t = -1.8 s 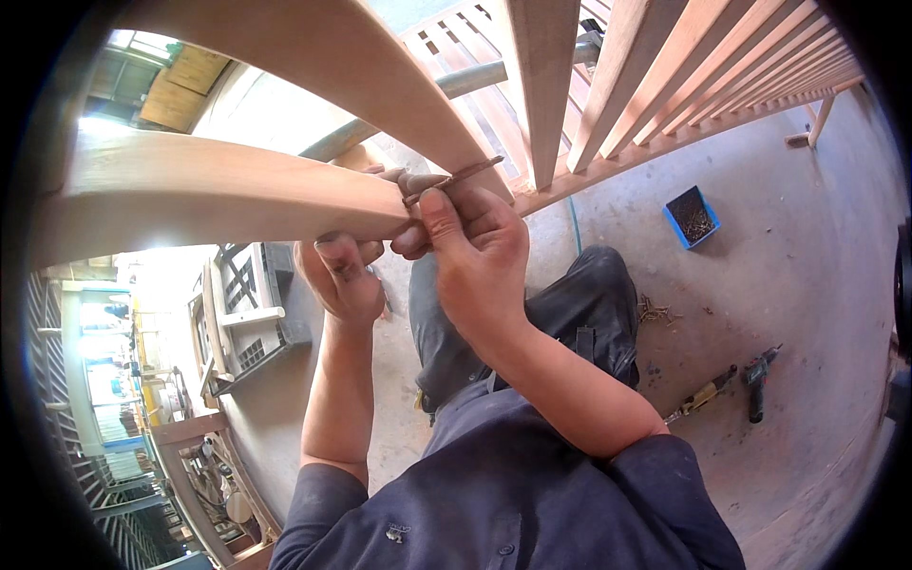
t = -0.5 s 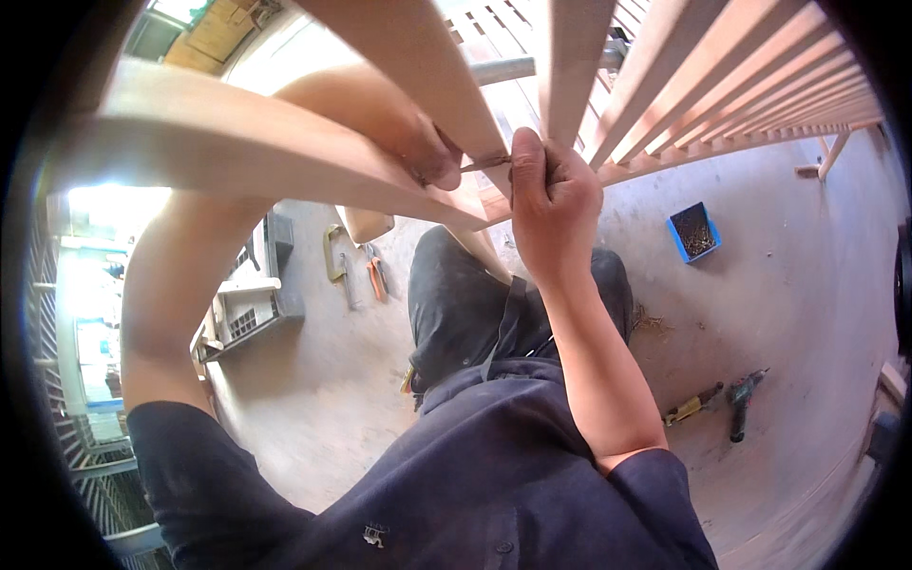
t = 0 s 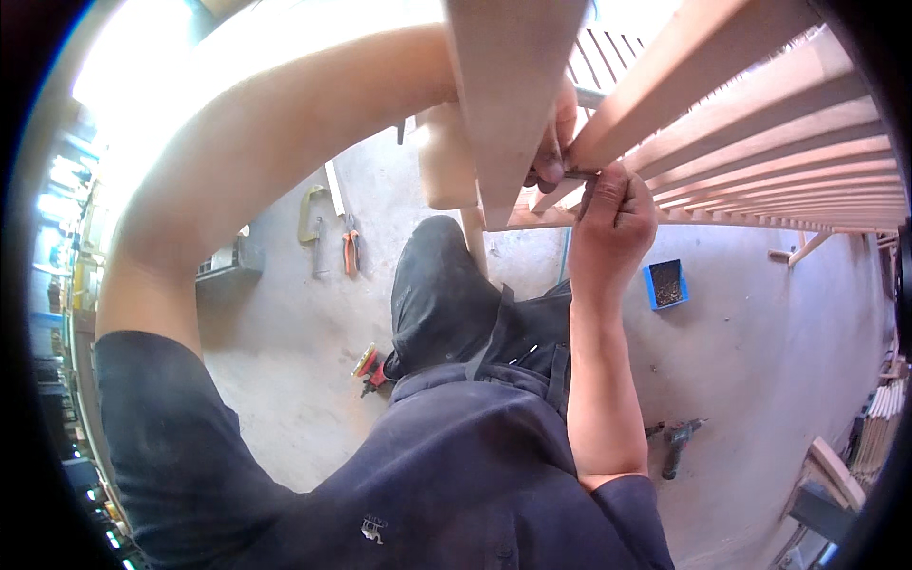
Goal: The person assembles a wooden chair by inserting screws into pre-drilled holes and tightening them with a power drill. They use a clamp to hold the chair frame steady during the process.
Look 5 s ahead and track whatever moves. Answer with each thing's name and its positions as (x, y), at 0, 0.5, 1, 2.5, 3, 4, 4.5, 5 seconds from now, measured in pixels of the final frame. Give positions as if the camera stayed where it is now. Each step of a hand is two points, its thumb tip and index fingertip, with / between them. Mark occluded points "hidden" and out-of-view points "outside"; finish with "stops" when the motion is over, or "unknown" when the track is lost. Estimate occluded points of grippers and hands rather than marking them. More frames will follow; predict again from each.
yellow and black right-angle air drill: (654, 429) (654, 429) (654, 429) (654, 429) (654, 429) (629, 443) (667, 385) (593, 301)
long thin metal screw: (581, 174) (577, 173) (589, 184) (599, 208) (649, 289) hidden hidden hidden
left hand: (555, 183)/(535, 178) (564, 205)/(548, 191) (554, 165)/(544, 173) (469, 146)/(496, 127) (466, 160)/(509, 145) (497, 188)/(500, 139) (484, 184)/(488, 143) (501, 173)/(520, 128)
right hand: (616, 165)/(592, 184) (616, 161)/(587, 197) (614, 169)/(586, 206) (621, 206)/(608, 200) (654, 287)/(647, 284) (619, 438)/(613, 438) (650, 403)/(650, 375) (561, 322)/(547, 299)

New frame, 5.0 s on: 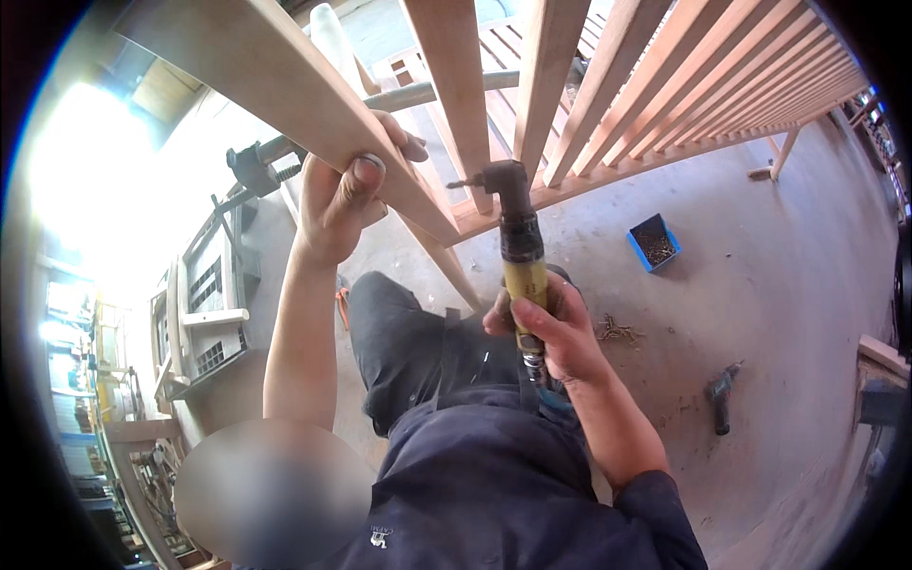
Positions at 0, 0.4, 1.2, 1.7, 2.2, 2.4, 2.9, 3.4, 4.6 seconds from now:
yellow and black right-angle air drill: (523, 264) (488, 271) (470, 241) (464, 223) (449, 254) (429, 270) (447, 244) (435, 250) (447, 247)
left hand: (369, 173)/(405, 134) (360, 178)/(402, 134) (364, 172)/(401, 133) (484, 220)/(500, 230) (500, 212)/(497, 223) (498, 208)/(496, 222) (525, 237)/(473, 175) (509, 215)/(487, 145) (519, 222)/(476, 153)
right hand: (518, 300)/(505, 285) (469, 302)/(454, 280) (525, 231)/(436, 255) (514, 235)/(455, 274) (544, 277)/(454, 309) (542, 280)/(446, 316) (574, 269)/(478, 321) (576, 266)/(473, 325) (576, 267)/(481, 319)

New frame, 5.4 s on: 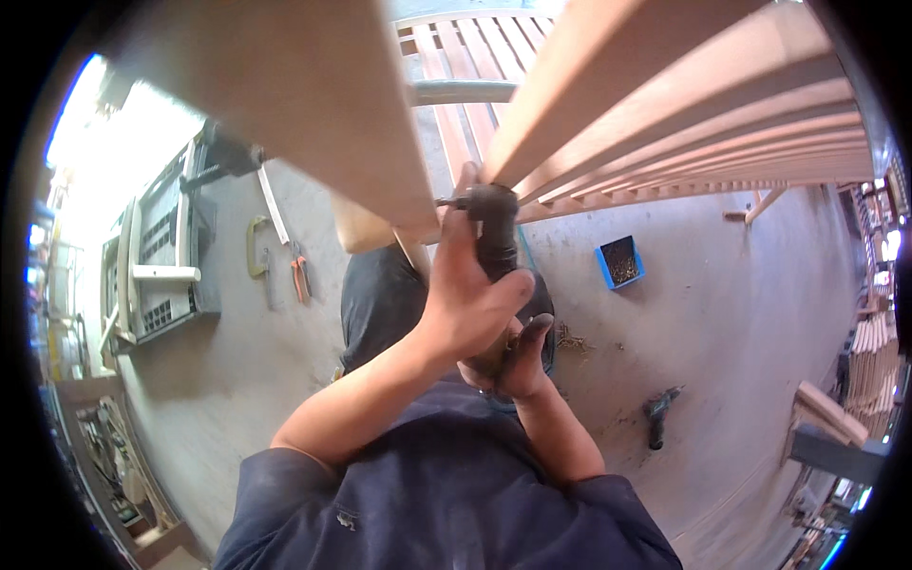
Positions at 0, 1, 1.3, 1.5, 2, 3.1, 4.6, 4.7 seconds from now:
yellow and black right-angle air drill: (496, 271) (465, 282) (467, 280) (465, 281) (462, 285) (469, 288) (504, 274) (505, 275)
left hand: (514, 276)/(476, 188) (494, 260)/(473, 219) (493, 253)/(467, 212) (495, 261)/(472, 222) (493, 268)/(472, 234) (499, 263)/(476, 219) (538, 273)/(510, 271) (537, 273)/(509, 271)
right hand: (561, 315)/(461, 333) (515, 290)/(432, 325) (521, 291)/(437, 331) (509, 289)/(434, 333) (506, 291)/(433, 341) (523, 312)/(452, 351) (556, 291)/(478, 360) (557, 292)/(478, 362)

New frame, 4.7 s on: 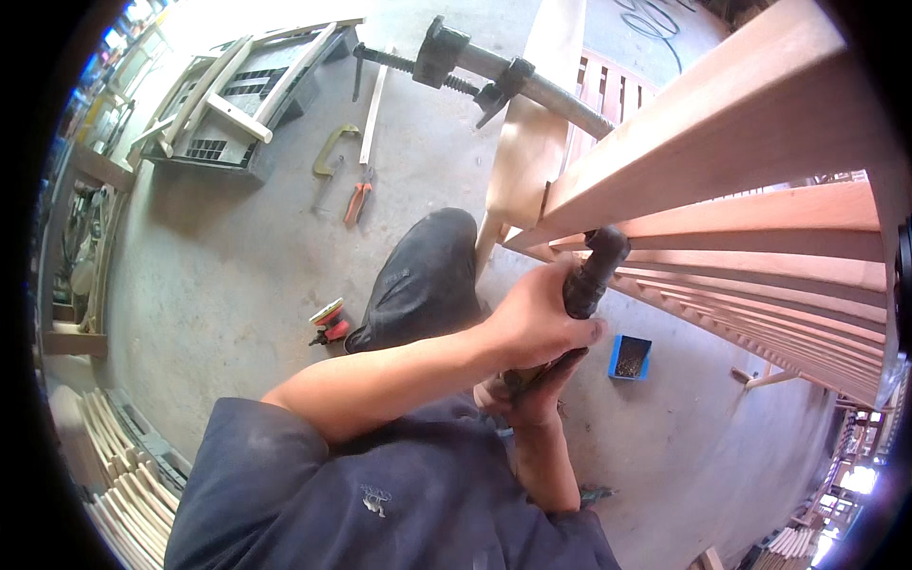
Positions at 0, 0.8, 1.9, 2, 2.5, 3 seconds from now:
yellow and black right-angle air drill: (570, 312) (563, 313) (564, 307) (558, 307) (558, 297) (569, 300)
left hand: (602, 326)/(579, 311) (603, 324)/(591, 305) (596, 321)/(574, 306) (593, 320)/(572, 305) (582, 314)/(565, 295) (599, 314)/(581, 296)
right hand: (596, 350)/(500, 369) (576, 355)/(503, 384) (569, 342)/(503, 376) (564, 340)/(496, 374) (561, 350)/(480, 373) (580, 348)/(503, 385)

